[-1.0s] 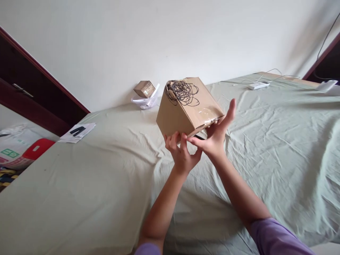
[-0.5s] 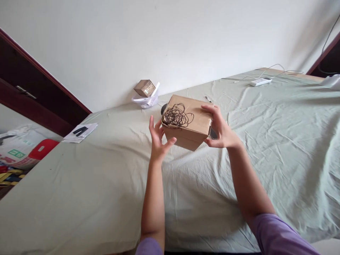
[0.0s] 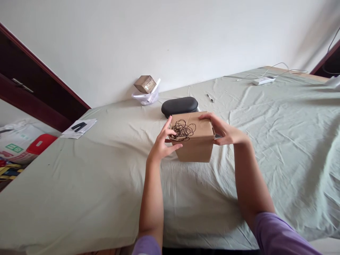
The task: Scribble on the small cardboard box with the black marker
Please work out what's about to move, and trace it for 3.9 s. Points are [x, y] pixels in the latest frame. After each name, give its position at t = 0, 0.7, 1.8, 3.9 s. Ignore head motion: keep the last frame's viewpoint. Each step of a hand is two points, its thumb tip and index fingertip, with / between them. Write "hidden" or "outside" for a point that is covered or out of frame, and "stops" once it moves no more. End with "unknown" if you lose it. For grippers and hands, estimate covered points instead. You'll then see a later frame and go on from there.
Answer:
small cardboard box with black scribbles: [192, 135] [199, 137] [189, 138] [188, 139]
left hand: [183, 145]/[174, 137] [191, 143]/[181, 144] [184, 148]/[167, 116] [183, 148]/[171, 117]
right hand: [212, 143]/[199, 120] [217, 144]/[208, 125] unknown

